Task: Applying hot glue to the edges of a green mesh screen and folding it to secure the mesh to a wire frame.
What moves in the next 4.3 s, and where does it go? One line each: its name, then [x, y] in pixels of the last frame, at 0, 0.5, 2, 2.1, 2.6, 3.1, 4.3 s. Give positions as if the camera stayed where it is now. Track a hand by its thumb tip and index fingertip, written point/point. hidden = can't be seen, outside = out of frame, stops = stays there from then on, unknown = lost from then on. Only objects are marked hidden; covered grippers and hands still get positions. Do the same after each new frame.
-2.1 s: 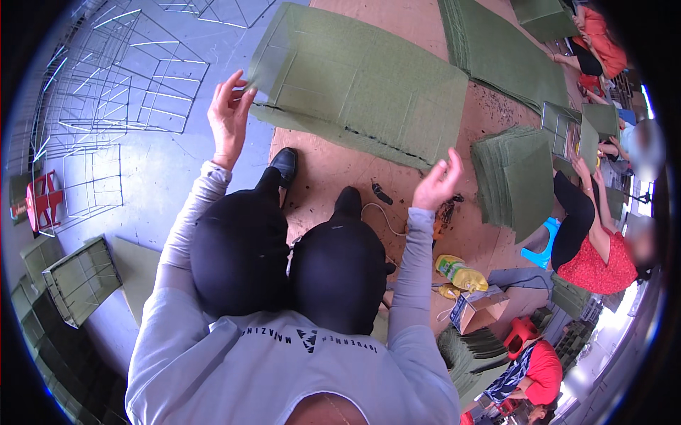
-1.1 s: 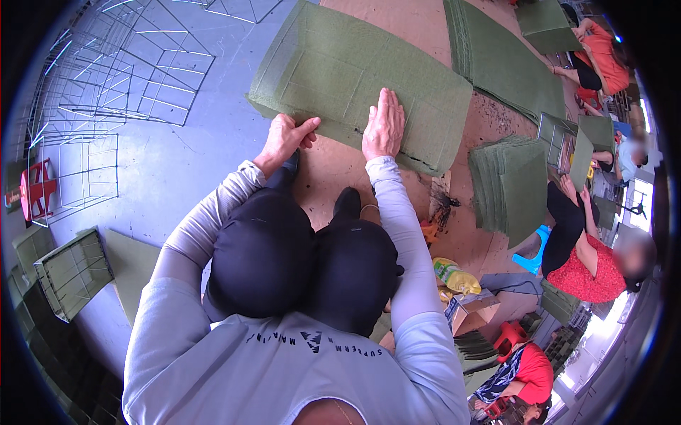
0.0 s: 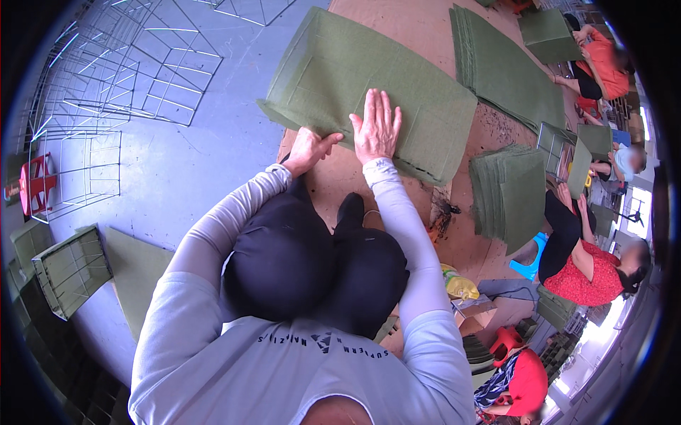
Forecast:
left hand: [340, 138]/[323, 154] [331, 127]/[316, 153] [271, 105]/[272, 123] [269, 107]/[271, 123] [262, 115]/[271, 128] [259, 114]/[268, 120] [268, 88]/[261, 93]
right hand: [354, 113]/[375, 89] [351, 111]/[366, 88] [336, 104]/[347, 81] [336, 104]/[347, 81] [335, 102]/[345, 80] [334, 100]/[348, 77] [410, 109]/[426, 102]

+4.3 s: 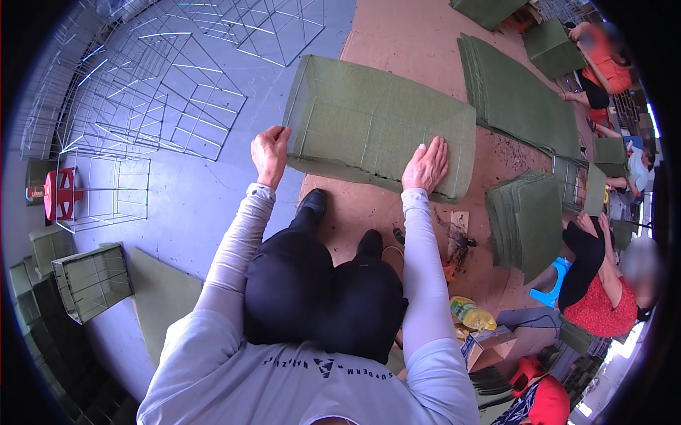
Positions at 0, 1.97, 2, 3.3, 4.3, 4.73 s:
green mesh-covered wire frame: [380, 125] [371, 131] [370, 129] [364, 132] [384, 134] [380, 134]
left hand: [289, 129]/[283, 132] [289, 93]/[281, 104] [291, 92]/[282, 103] [285, 70]/[280, 81] [305, 107]/[294, 109] [298, 127]/[285, 128]
right hand: [424, 145]/[440, 137] [453, 164]/[446, 159] [454, 162]/[446, 158] [451, 160]/[447, 155] [469, 183]/[467, 174] [349, 143]/[354, 120]

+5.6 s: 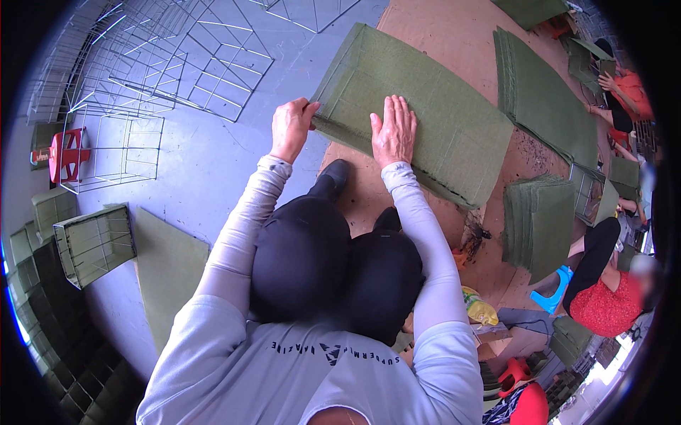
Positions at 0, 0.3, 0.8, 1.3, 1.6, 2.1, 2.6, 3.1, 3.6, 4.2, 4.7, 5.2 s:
green mesh-covered wire frame: [413, 113] [411, 114] [409, 113] [409, 112] [406, 109] [405, 106] [403, 98] [392, 96] [391, 97] [394, 98] [399, 108] [397, 108]
left hand: [317, 106]/[310, 112] [313, 108]/[308, 111] [308, 111]/[304, 114] [308, 113]/[307, 117] [308, 114]/[309, 118] [309, 115]/[314, 119] [313, 114]/[320, 119] [312, 115]/[320, 120] [313, 116]/[321, 122] [341, 129]/[345, 142] [341, 135]/[339, 147] [341, 135]/[343, 144]

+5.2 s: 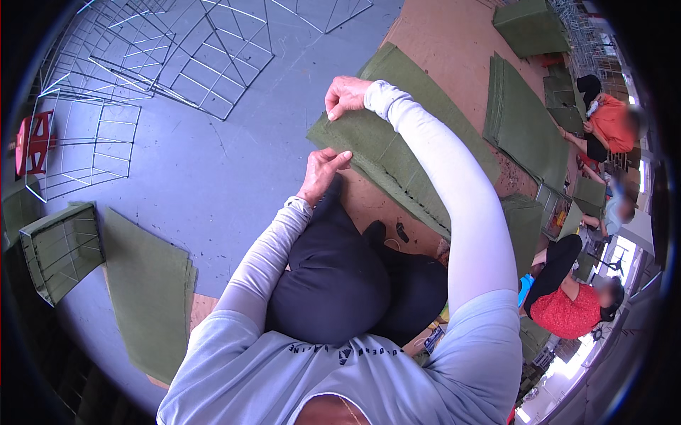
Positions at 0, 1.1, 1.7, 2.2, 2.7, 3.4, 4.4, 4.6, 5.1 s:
green mesh-covered wire frame: [409, 135] [408, 134] [410, 137] [410, 137] [410, 135] [414, 141] [425, 147] [422, 147] [435, 114]
left hand: [348, 154]/[348, 162] [357, 162]/[355, 172] [330, 137]/[330, 149] [322, 133]/[325, 146] [324, 135]/[327, 146] [301, 122]/[309, 127] [363, 152]/[359, 104] [356, 166]/[377, 117] [380, 136]/[399, 106]
right hand: [332, 119]/[333, 115] [343, 99]/[344, 86] [343, 152]/[361, 112] [338, 150]/[358, 110] [320, 151]/[333, 107] [311, 158]/[311, 117] [351, 165]/[358, 136] [359, 173]/[381, 140] [410, 154]/[426, 128]

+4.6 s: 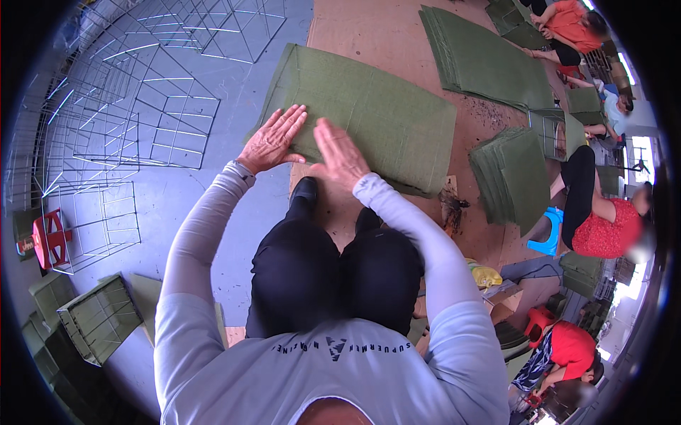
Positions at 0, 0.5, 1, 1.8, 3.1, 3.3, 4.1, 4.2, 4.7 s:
green mesh-covered wire frame: [359, 119] [364, 84] [361, 84] [365, 84] [373, 91] [374, 89] [372, 89] [371, 89] [366, 88]
left hand: [305, 162]/[304, 112] [323, 127]/[325, 93] [318, 131]/[317, 93] [317, 126]/[318, 91] [336, 134]/[335, 95] [342, 129]/[345, 93] [334, 126]/[340, 93] [335, 126]/[341, 94] unknown
right hand: [313, 167]/[319, 130] [361, 131]/[363, 101] [321, 132]/[323, 98] [316, 131]/[324, 96] [357, 133]/[374, 102] [360, 133]/[379, 103] [437, 140]/[439, 133] [438, 138]/[438, 132] [441, 125]/[438, 122]

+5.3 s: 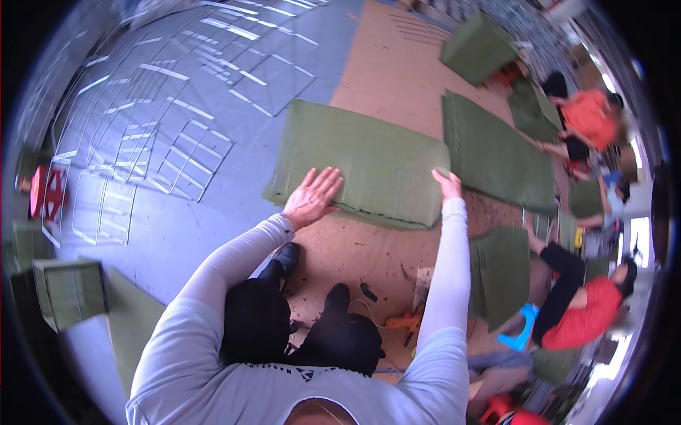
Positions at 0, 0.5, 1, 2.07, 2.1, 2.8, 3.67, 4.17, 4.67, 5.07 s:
green mesh-covered wire frame: [362, 165] [357, 202] [351, 217] [347, 229] [347, 231] [338, 230] [349, 217] [351, 221] [349, 215] [353, 219]
left hand: [335, 210]/[340, 177] [307, 256]/[314, 231] [261, 152]/[263, 159] [260, 163]/[258, 171] [259, 162]/[257, 170] [246, 156]/[252, 161] [257, 152]/[259, 157] [252, 157]/[257, 159] [324, 188]/[323, 167] [392, 242]/[402, 223]
right hand: [431, 172]/[437, 169] [435, 223]/[440, 217] [449, 235]/[442, 231] [434, 243]/[431, 237] [434, 242]/[431, 237] [429, 246]/[425, 239] [436, 243]/[433, 235] [436, 253]/[430, 245] [439, 247]/[430, 238] [440, 248]/[429, 241]

